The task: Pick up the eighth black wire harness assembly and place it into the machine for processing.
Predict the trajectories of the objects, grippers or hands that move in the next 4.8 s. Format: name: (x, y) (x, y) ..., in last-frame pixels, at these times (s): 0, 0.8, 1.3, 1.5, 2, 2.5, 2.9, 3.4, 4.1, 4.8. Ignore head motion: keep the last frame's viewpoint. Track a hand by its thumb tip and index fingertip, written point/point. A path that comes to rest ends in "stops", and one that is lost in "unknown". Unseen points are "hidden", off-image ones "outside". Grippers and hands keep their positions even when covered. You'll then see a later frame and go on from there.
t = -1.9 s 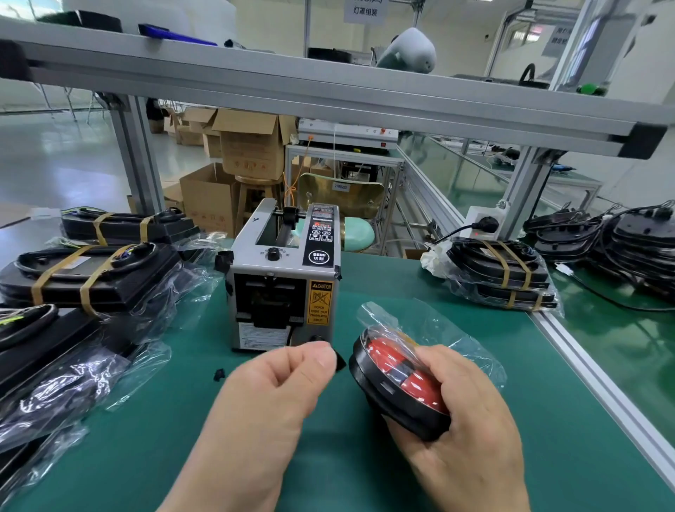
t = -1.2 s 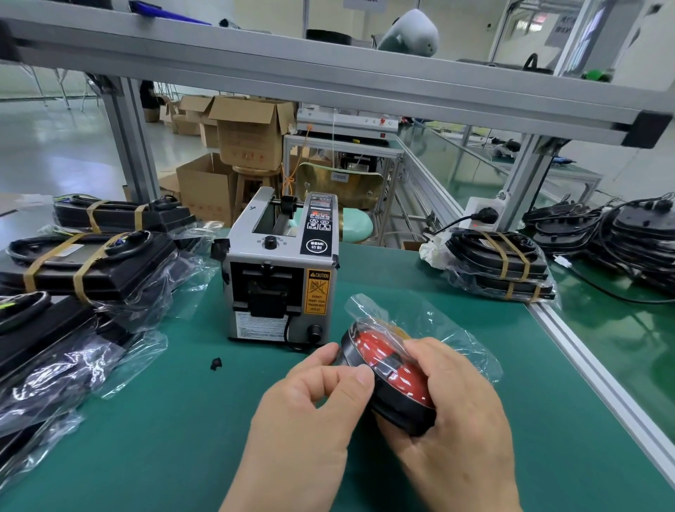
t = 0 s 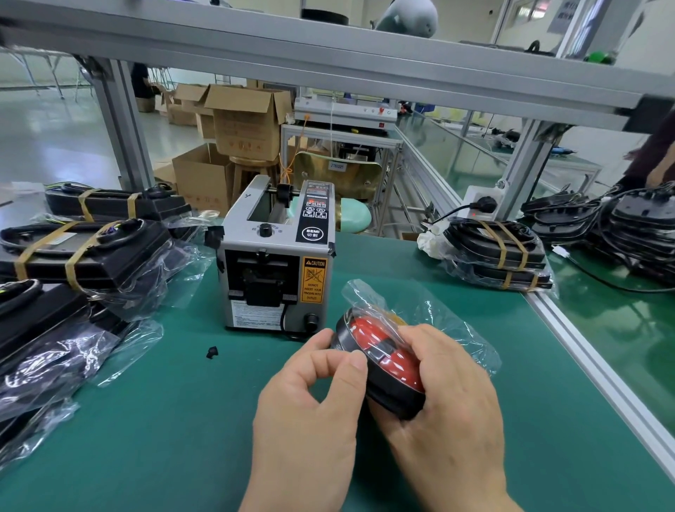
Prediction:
black and red lamp wire harness assembly with rubber bands: (384, 361) (381, 365) (364, 355) (362, 355) (349, 354) (356, 359) (351, 356) (364, 359) (350, 357) (350, 361)
left hand: (358, 360)/(366, 363) (330, 316)/(346, 298) (345, 391)/(353, 311) (319, 382)/(337, 326) (308, 320)/(310, 295) (337, 344)/(340, 318) (341, 332)/(343, 316) (326, 325)/(333, 324) (328, 332)/(321, 321) (299, 330)/(319, 318)
right hand: (361, 377)/(397, 330) (369, 381)/(389, 332) (361, 446)/(381, 273) (375, 398)/(373, 280) (350, 371)/(371, 323) (348, 336)/(342, 320) (348, 295)/(350, 307) (341, 304)/(355, 319) (347, 294)/(342, 301) (328, 306)/(346, 316)

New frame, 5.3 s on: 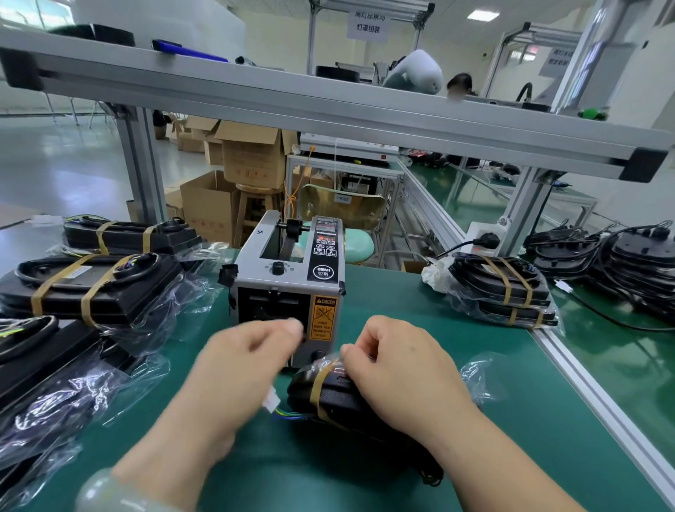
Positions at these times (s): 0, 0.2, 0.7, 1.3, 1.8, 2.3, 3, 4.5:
black and red lamp wire harness assembly with rubber bands: (356, 406) (356, 407) (361, 411) (371, 409) (378, 441) (375, 417) (376, 417) (374, 410)
small piece of black tape: hidden hidden hidden (273, 312) (323, 386) (326, 379) (330, 375) hidden
left hand: (296, 317)/(305, 329) (265, 314)/(266, 325) (270, 305)/(273, 315) (268, 309)/(269, 315) (315, 377)/(332, 376) (316, 367)/(335, 371) (319, 365)/(334, 390) (306, 332)/(317, 355)
right hand: (344, 338)/(364, 356) (343, 340)/(363, 359) (339, 343)/(363, 365) (343, 343)/(356, 359) (335, 370)/(352, 387) (346, 342)/(357, 362) stops

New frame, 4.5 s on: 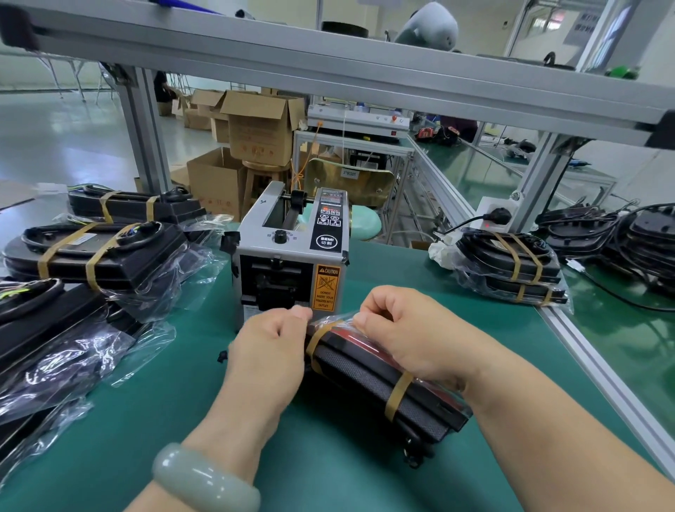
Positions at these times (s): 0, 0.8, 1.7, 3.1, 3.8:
black and red lamp wire harness assembly with rubber bands: (374, 378) (379, 372) (411, 362) (404, 379) (406, 379)
left hand: (307, 301)/(319, 324) (327, 303)/(349, 318) (275, 272)/(274, 281) (396, 362)/(410, 377) (404, 348)/(413, 373)
right hand: (350, 308)/(362, 329) (387, 443)/(419, 332) (407, 411)/(428, 334) (378, 423)/(404, 342) (377, 418)/(403, 344)

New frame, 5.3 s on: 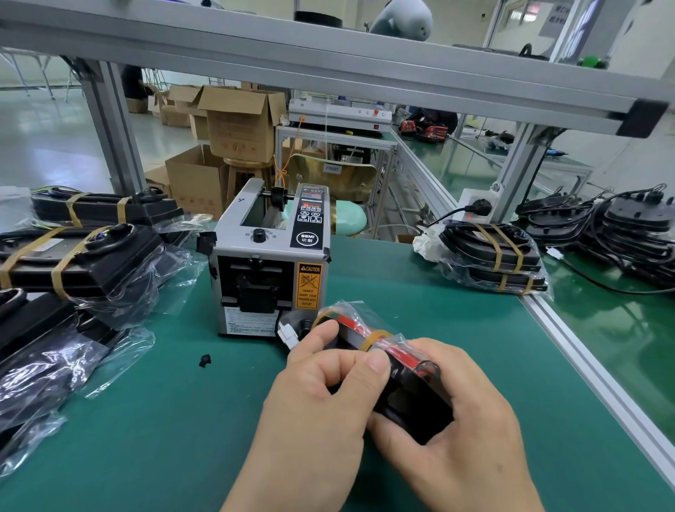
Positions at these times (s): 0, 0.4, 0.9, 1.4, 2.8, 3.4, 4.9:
black and red lamp wire harness assembly with rubber bands: (392, 378) (395, 381) (389, 381) (388, 383) (398, 374) (309, 311) (62, 217)
left hand: (380, 360)/(398, 366) (394, 366)/(398, 370) (359, 357)/(362, 323) (365, 347)/(369, 338) (294, 347)/(280, 319) (255, 321)/(283, 299) outside
right hand: (363, 416)/(389, 340) (363, 409)/(386, 344) (363, 428)/(390, 344) (366, 434)/(382, 348) (499, 423)/(445, 332) (435, 298)/(413, 311) (391, 360)/(386, 367)

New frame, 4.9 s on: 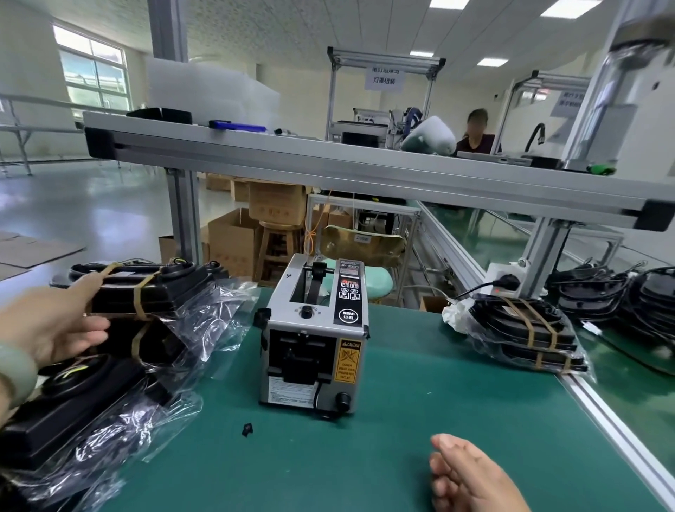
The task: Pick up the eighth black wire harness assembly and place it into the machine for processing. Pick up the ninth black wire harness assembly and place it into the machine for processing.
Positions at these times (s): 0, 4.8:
black and red lamp wire harness assembly with rubber bands: (524, 322) (386, 439)
left hand: (88, 270)/(93, 301) (312, 352)/(315, 330)
right hand: (428, 441)/(424, 449) (401, 484)/(426, 507)

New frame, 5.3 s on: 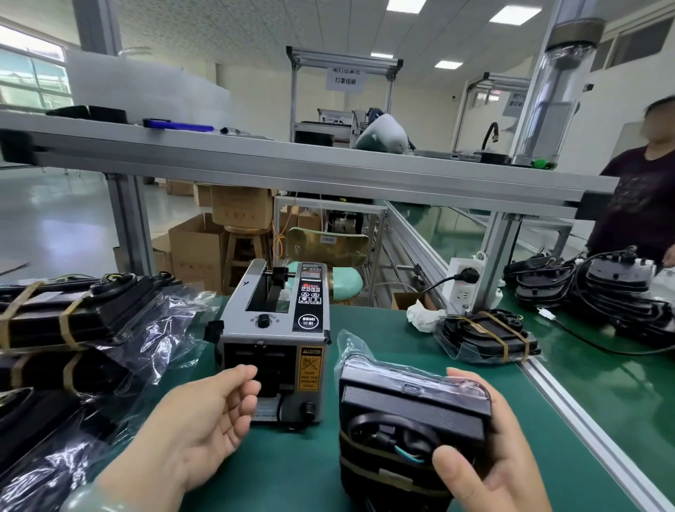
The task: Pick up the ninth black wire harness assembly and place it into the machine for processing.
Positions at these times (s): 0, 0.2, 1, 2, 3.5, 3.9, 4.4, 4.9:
black and red lamp wire harness assembly with rubber bands: (411, 433) (411, 435) (408, 443) (387, 438) (391, 434) (390, 434) (390, 433) (383, 430)
small piece of black tape: hidden hidden (266, 369) (367, 407) hidden hidden hidden hidden
left hand: (254, 367)/(263, 371) (253, 367)/(263, 371) (265, 367)/(268, 374) (354, 404)/(369, 407) (368, 395)/(369, 393) (371, 386)/(367, 400) (369, 378)/(359, 357) (341, 392)/(343, 384)
right hand: (428, 461)/(440, 380) (427, 463)/(438, 384) (422, 466)/(441, 386) (376, 496)/(414, 386) (376, 486)/(418, 379) (364, 486)/(416, 383) (380, 482)/(421, 380) outside/(415, 366)

